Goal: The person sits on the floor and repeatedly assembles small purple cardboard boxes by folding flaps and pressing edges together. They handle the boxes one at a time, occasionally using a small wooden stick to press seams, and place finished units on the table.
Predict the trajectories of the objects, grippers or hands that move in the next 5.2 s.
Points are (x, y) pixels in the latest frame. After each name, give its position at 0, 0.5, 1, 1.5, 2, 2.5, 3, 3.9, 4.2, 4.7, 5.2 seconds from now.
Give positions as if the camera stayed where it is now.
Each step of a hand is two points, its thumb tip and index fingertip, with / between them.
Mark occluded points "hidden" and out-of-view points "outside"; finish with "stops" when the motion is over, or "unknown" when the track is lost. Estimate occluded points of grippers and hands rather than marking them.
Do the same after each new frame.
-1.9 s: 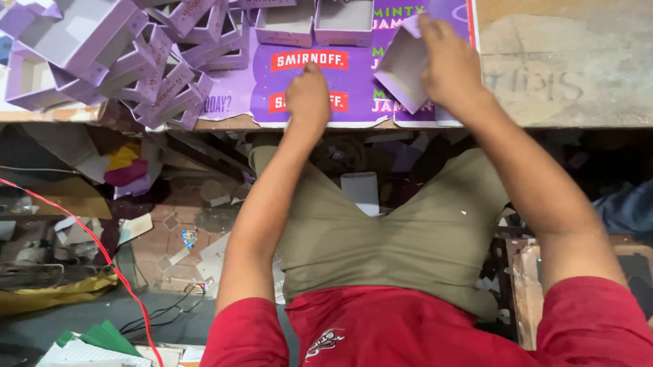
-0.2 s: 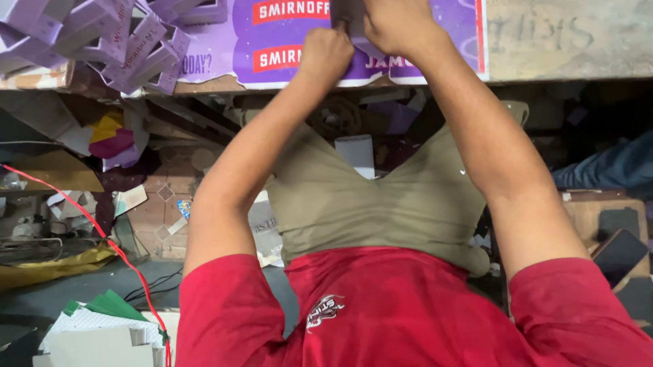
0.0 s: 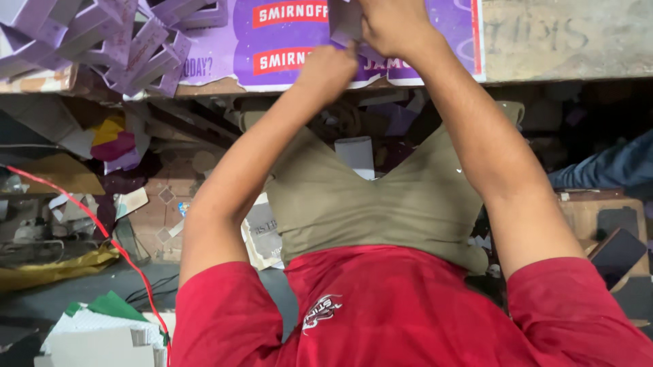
small purple cardboard box: (347, 22) (358, 13) (360, 23) (396, 7) (340, 52) (331, 49) (338, 49) (348, 50) (345, 51) stops
flat wooden pressing stick: hidden hidden (351, 99) (339, 65) (323, 7) outside (337, 14) (317, 29) (308, 30) (352, 76) (345, 82)
left hand: (346, 63)/(347, 51) (335, 49)/(337, 27) (366, 77)/(368, 65) (331, 78)/(334, 45) (315, 23)/outside (301, 1)/outside (324, 30)/outside (298, 57)/(303, 34) (294, 62)/(296, 31) (336, 98)/(339, 67) (338, 89)/(340, 68)
right hand: (369, 15)/(370, 10) (376, 6)/outside outside (393, 44)/(402, 39) (360, 46)/(345, 51) (356, 49)/(338, 43) (355, 48)/(338, 46) (340, 105)/(359, 60) (341, 97)/(369, 76) (348, 85)/(367, 65) (341, 92)/(368, 63)

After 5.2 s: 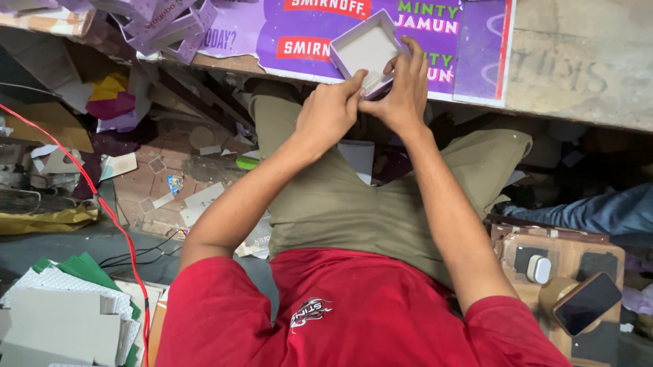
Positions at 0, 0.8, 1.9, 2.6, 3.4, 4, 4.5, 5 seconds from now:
flat wooden pressing stick: (368, 84) (310, 22) (371, 88) (308, 43) hidden hidden hidden (232, 64)
left hand: (360, 89)/(366, 69) (304, 35)/(305, 9) (366, 95)/(372, 84) (331, 54)/(312, 17) unknown
right hand: (361, 94)/(393, 70) (358, 96)/(391, 66) (358, 91)/(392, 68) (356, 99)/(391, 69) (353, 117)/(400, 34) (355, 116)/(390, 37) (362, 115)/(391, 36) (465, 11)/outside

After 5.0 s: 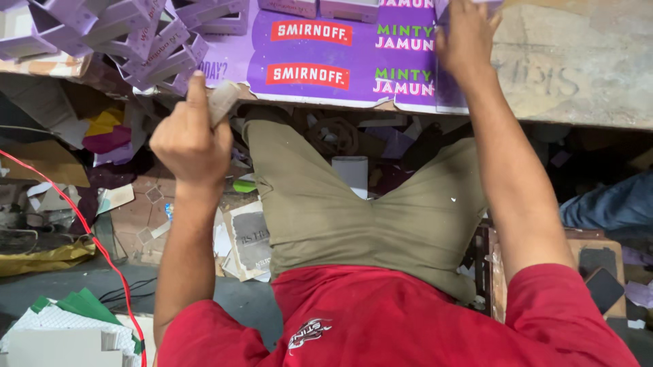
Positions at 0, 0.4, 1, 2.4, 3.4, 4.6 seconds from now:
small purple cardboard box: (459, 8) (444, 22) (382, 53) (366, 73) (366, 68) (368, 65)
flat wooden pressing stick: (220, 103) (244, 111) (324, 115) hidden (333, 50) (380, 85)
left hand: (210, 106)/(195, 69) (269, 115)/(233, 89) (321, 127)/(320, 102) (343, 104)/(346, 78) (317, 81)/(326, 51) (373, 95)/(376, 71)
right hand: (435, 35)/outside (462, 20)/outside (400, 75)/(411, 40) (394, 79)/(403, 51) (364, 103)/(399, 40) (373, 96)/(399, 55)

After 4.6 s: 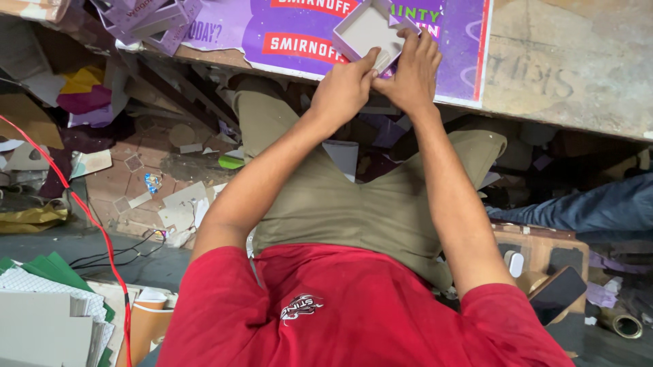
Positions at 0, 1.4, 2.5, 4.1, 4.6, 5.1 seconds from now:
small purple cardboard box: (370, 34) (367, 38) (363, 42) (359, 20) (361, 31) (380, 43)
flat wooden pressing stick: (381, 60) (388, 79) (302, 37) (388, 39) (344, 36) (310, 34)
left hand: (372, 69)/(378, 44) (381, 91)/(387, 65) (301, 49)/(293, 24) (373, 42)/(382, 22) unknown
right hand: (372, 74)/(403, 33) (363, 77)/(398, 45) (357, 79)/(395, 29) (386, 46)/(367, 57) (368, 51)/(365, 46) (360, 85)/(414, 29)

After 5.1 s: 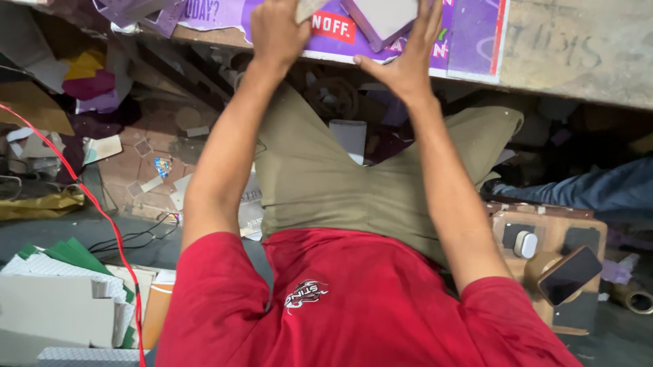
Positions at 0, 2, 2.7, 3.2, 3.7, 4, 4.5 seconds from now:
small purple cardboard box: hidden outside outside outside (401, 12) (397, 5) outside
flat wooden pressing stick: (308, 9) hidden (298, 112) (306, 128) (324, 103) (352, 30) hidden
right hand: (363, 63)/outside (370, 50)/outside outside outside (448, 53)/(441, 44) (427, 48)/(429, 35) (376, 22)/outside

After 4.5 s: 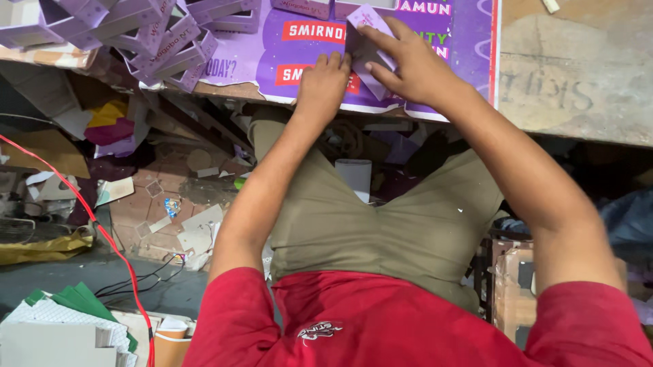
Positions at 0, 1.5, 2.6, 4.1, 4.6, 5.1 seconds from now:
small purple cardboard box: (371, 49) hidden (379, 60) (373, 61) (378, 65) (378, 62)
flat wooden pressing stick: hidden hidden (360, 58) (369, 87) (349, 47) (365, 70)
left hand: (336, 77)/(342, 56) (353, 101)/(367, 80) (339, 82)/(350, 54) (361, 95)/(372, 71) (340, 57)/(347, 38) (325, 55)/(350, 32)

